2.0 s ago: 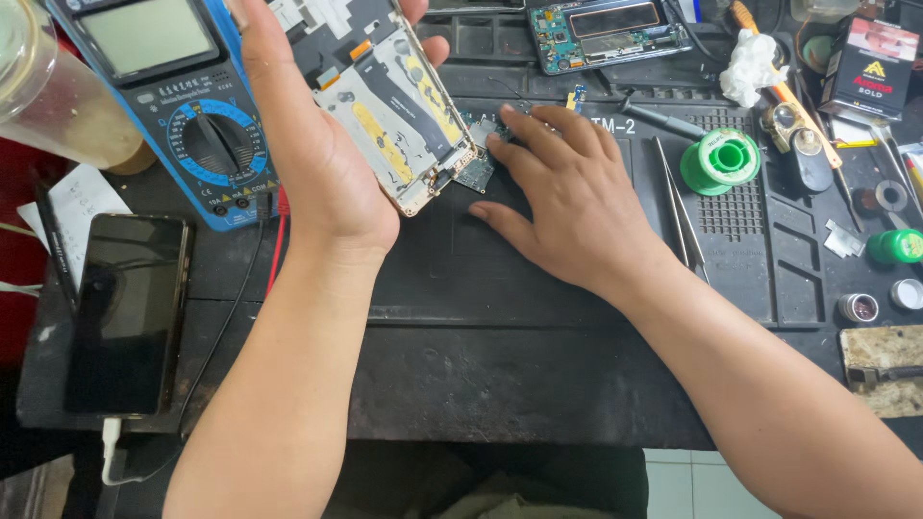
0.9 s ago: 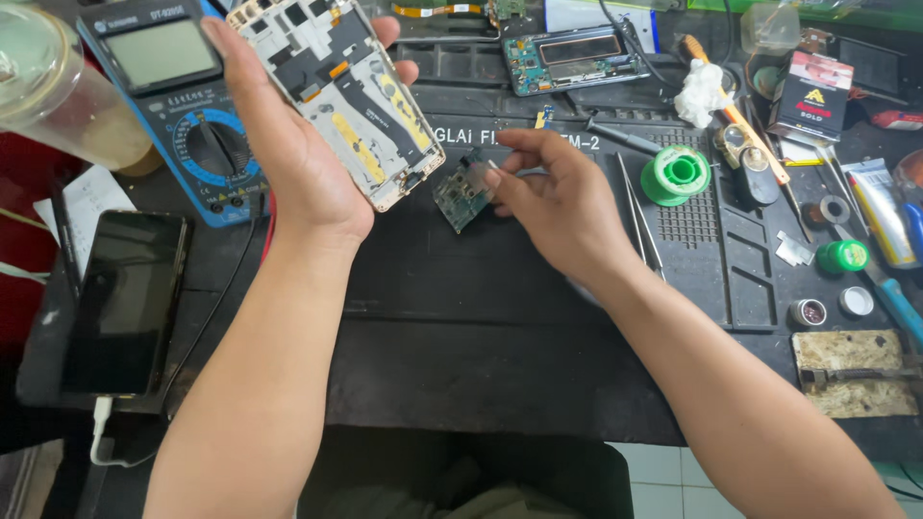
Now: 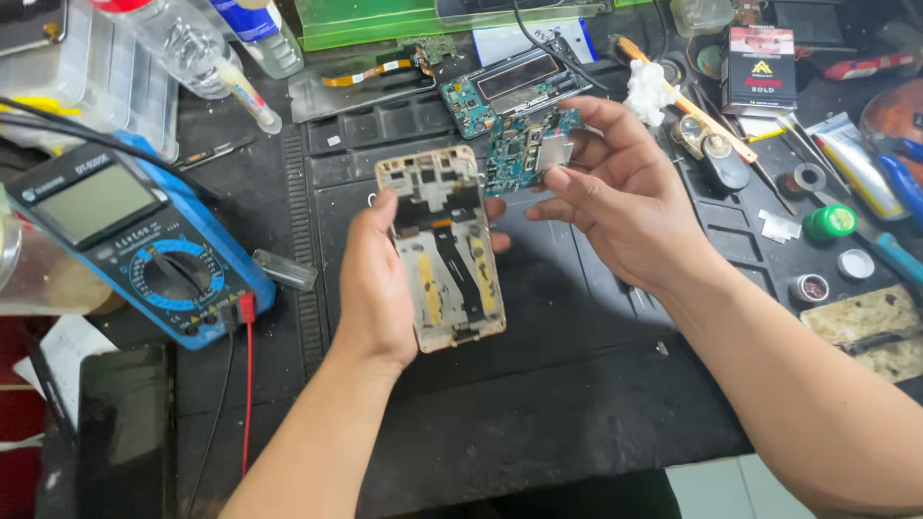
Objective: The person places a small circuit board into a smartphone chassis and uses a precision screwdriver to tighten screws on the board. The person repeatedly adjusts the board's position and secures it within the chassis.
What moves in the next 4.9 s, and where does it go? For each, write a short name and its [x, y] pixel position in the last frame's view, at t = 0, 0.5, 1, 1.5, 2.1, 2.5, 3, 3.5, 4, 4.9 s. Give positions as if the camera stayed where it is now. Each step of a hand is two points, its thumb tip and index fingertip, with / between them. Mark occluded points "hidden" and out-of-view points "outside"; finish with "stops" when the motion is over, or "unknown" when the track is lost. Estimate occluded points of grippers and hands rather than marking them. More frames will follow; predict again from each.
gold smartphone chassis: [441, 245] [467, 264] [484, 270] [488, 272] [491, 273] [480, 264] [482, 262] [468, 255] [415, 237] [501, 266]
small green circuit board: [529, 150] [526, 152] [495, 196] [493, 211] [504, 198] [597, 92] [580, 111] [578, 117] [483, 329] hidden
left hand: [387, 200]/[466, 180] [467, 219]/[462, 177] [484, 243]/[440, 156] [482, 248]/[443, 158] [493, 252]/[448, 158] [478, 244]/[447, 156] [394, 208]/[449, 150] [377, 206]/[442, 145] [289, 220]/[386, 126] [457, 251]/[505, 173]
right hand: [557, 175]/[565, 106] [554, 178]/[562, 115] [539, 207]/[536, 161] [536, 216]/[535, 186] [553, 193]/[554, 157] [635, 119]/[656, 82] [615, 133]/[637, 96] [619, 130]/[630, 97] [494, 289]/[477, 267] [523, 212]/[535, 198]

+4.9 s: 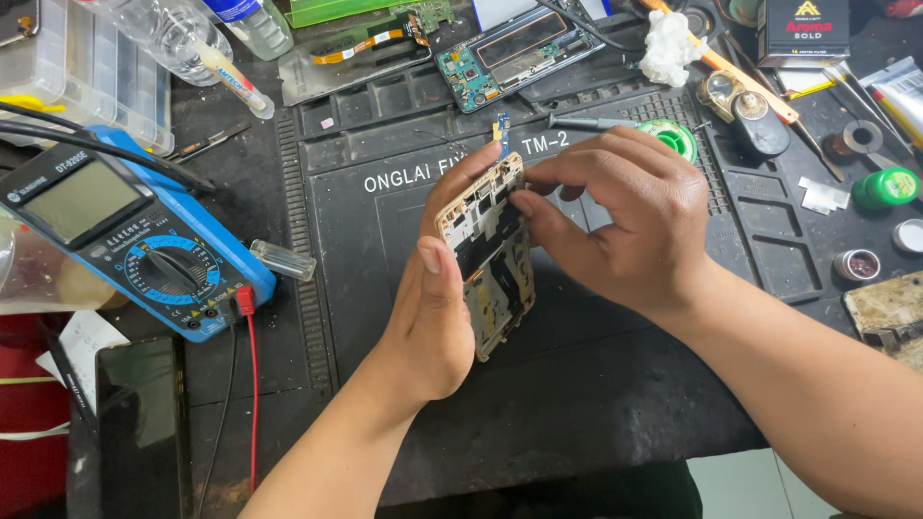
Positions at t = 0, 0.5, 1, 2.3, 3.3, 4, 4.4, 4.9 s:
gold smartphone chassis: [487, 255] [487, 262] [485, 265] [484, 269] [472, 248] [468, 254] [470, 255] [404, 220]
left hand: [430, 243]/[495, 150] [400, 224]/[490, 152] [392, 220]/[488, 145] [388, 225]/[492, 144] [498, 221]/[490, 197] [476, 210]/[482, 204] [480, 207]/[486, 201] [373, 166]/[380, 144]
right hand: [518, 192]/[532, 177] [528, 185]/[535, 181] [525, 180]/[529, 169] [541, 161]/[541, 168] [509, 234]/[528, 216] [499, 242]/[509, 212] [511, 216]/[519, 200] [530, 238]/[522, 232]

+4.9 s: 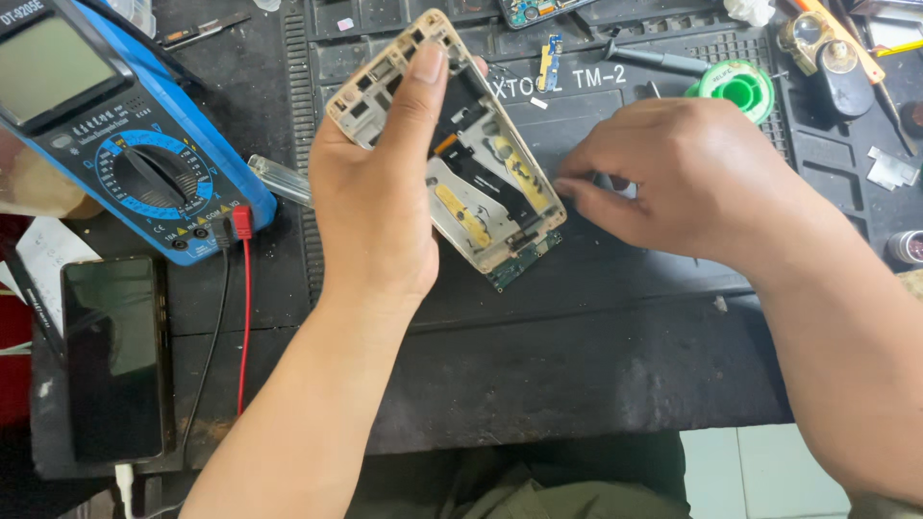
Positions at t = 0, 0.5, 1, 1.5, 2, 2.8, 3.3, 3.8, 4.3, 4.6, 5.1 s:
gold smartphone chassis: [453, 144] [506, 180] [532, 190] [531, 188] [527, 192] [534, 192] [511, 193] [491, 185] [491, 182] [493, 181] [357, 137]
left hand: [431, 65]/[432, 45] [497, 86]/[515, 78] [549, 132]/[551, 97] [558, 136]/[561, 102] [545, 139]/[553, 88] [559, 150]/[569, 93] [501, 118]/[522, 59] [548, 142]/[520, 71] [545, 143]/[525, 104] [500, 98]/[510, 75] [181, 44]/outside
right hand: [575, 188]/[565, 181] [596, 131]/[591, 84] [576, 117]/[585, 113] [586, 127]/[592, 81] [592, 117]/[591, 95] [604, 125]/[625, 106] [617, 117]/[610, 131] [554, 191]/[584, 202] [550, 205]/[584, 206] [539, 188]/[565, 183] [574, 131]/[559, 133]

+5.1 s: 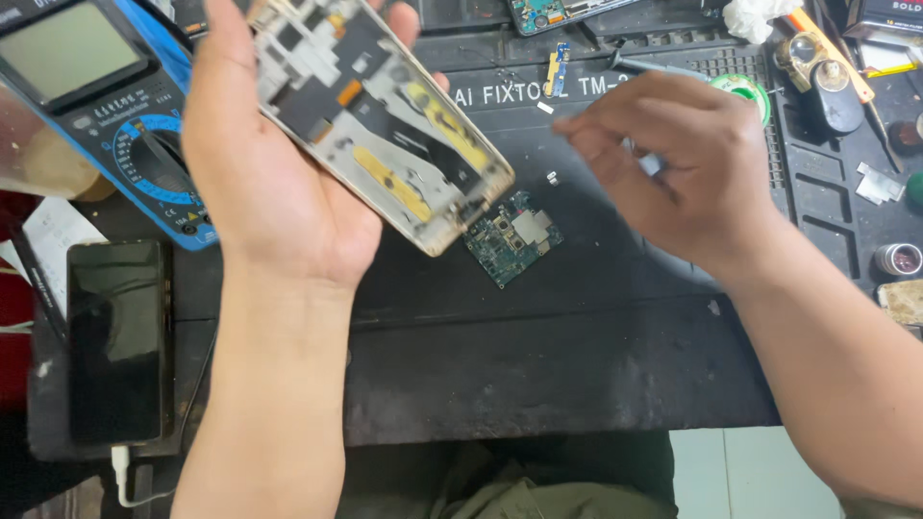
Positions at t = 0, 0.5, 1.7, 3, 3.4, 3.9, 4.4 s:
gold smartphone chassis: [378, 123] [353, 111] [542, 232] [539, 190] [581, 140] [599, 138] [596, 148]
small green circuit board: [513, 238] [526, 215] [557, 163] [542, 142] [589, 112] [608, 126] [604, 137]
left hand: [220, 20]/outside [196, 25]/outside [423, 85]/[551, 53] [525, 169]/[514, 27] [565, 142]/[585, 83] [559, 157]/[598, 98] [530, 137]/[579, 116]
right hand: [584, 131]/[568, 132] [550, 240]/[544, 175] [573, 232]/[604, 107] [570, 176]/[580, 150] [622, 144]/[636, 129] [631, 149]/[655, 114] [610, 155]/[650, 123]

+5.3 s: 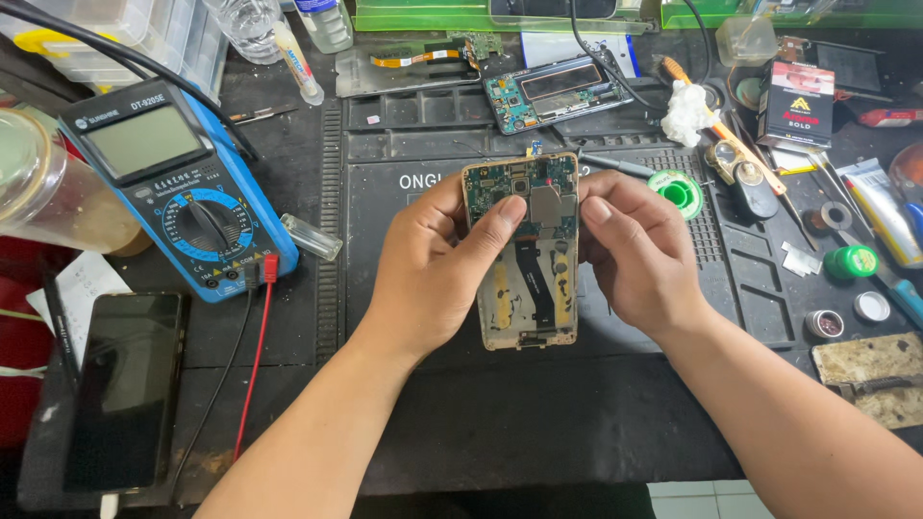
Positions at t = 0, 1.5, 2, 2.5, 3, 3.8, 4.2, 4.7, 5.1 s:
gold smartphone chassis: [524, 252] [531, 261] [563, 223] [570, 223] [569, 224] [571, 225] [571, 224] [560, 220] [558, 230]
small green circuit board: [521, 198] [530, 202] [571, 178] [581, 182] [578, 182] [581, 182] [581, 181] [569, 184] [568, 206]
left hand: [516, 206]/[527, 202] [527, 212]/[535, 202] [517, 230]/[540, 185] [529, 217]/[552, 206] [526, 215]/[546, 201] [540, 225]/[552, 199] [532, 215]/[550, 220] [520, 215]/[535, 199] [550, 241]/[551, 213]
right hand: [591, 204]/[567, 213] [547, 227]/[527, 211] [585, 205]/[577, 182] [588, 210]/[584, 197] [587, 208]/[583, 196] [592, 206]/[585, 186] [591, 206]/[586, 185] [593, 205]/[580, 210] [593, 226]/[589, 235]

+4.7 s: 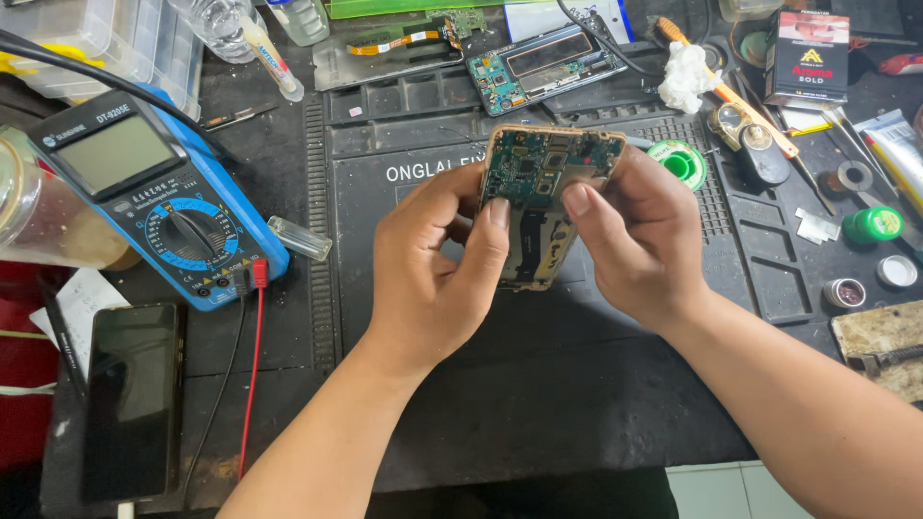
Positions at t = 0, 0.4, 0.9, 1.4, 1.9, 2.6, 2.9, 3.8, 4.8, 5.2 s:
gold smartphone chassis: [544, 206] [541, 217] [535, 220] [538, 220] [537, 215] [511, 205] [511, 218] [444, 210] [458, 234] [489, 249]
small green circuit board: [551, 167] [551, 192] [544, 196] [547, 188] [545, 176] [489, 151] [486, 174] [409, 166] [437, 183] [477, 208]
left hand: [498, 205]/[515, 186] [532, 230]/[533, 201] [530, 228]/[529, 212] [528, 228]/[528, 211] [531, 216]/[536, 201] [505, 201]/[494, 174] [491, 187]/[478, 160] [403, 137]/[408, 127] [428, 144]/[461, 149] [480, 175]/[504, 178]
right hand: [579, 188]/[568, 193] [577, 211]/[577, 220] [572, 218]/[573, 225] [574, 213]/[575, 219] [577, 197]/[630, 231] [560, 189]/[541, 181] [546, 195]/[542, 200] [619, 118]/[607, 109] [560, 187]/[573, 189] [559, 199]/[565, 194]

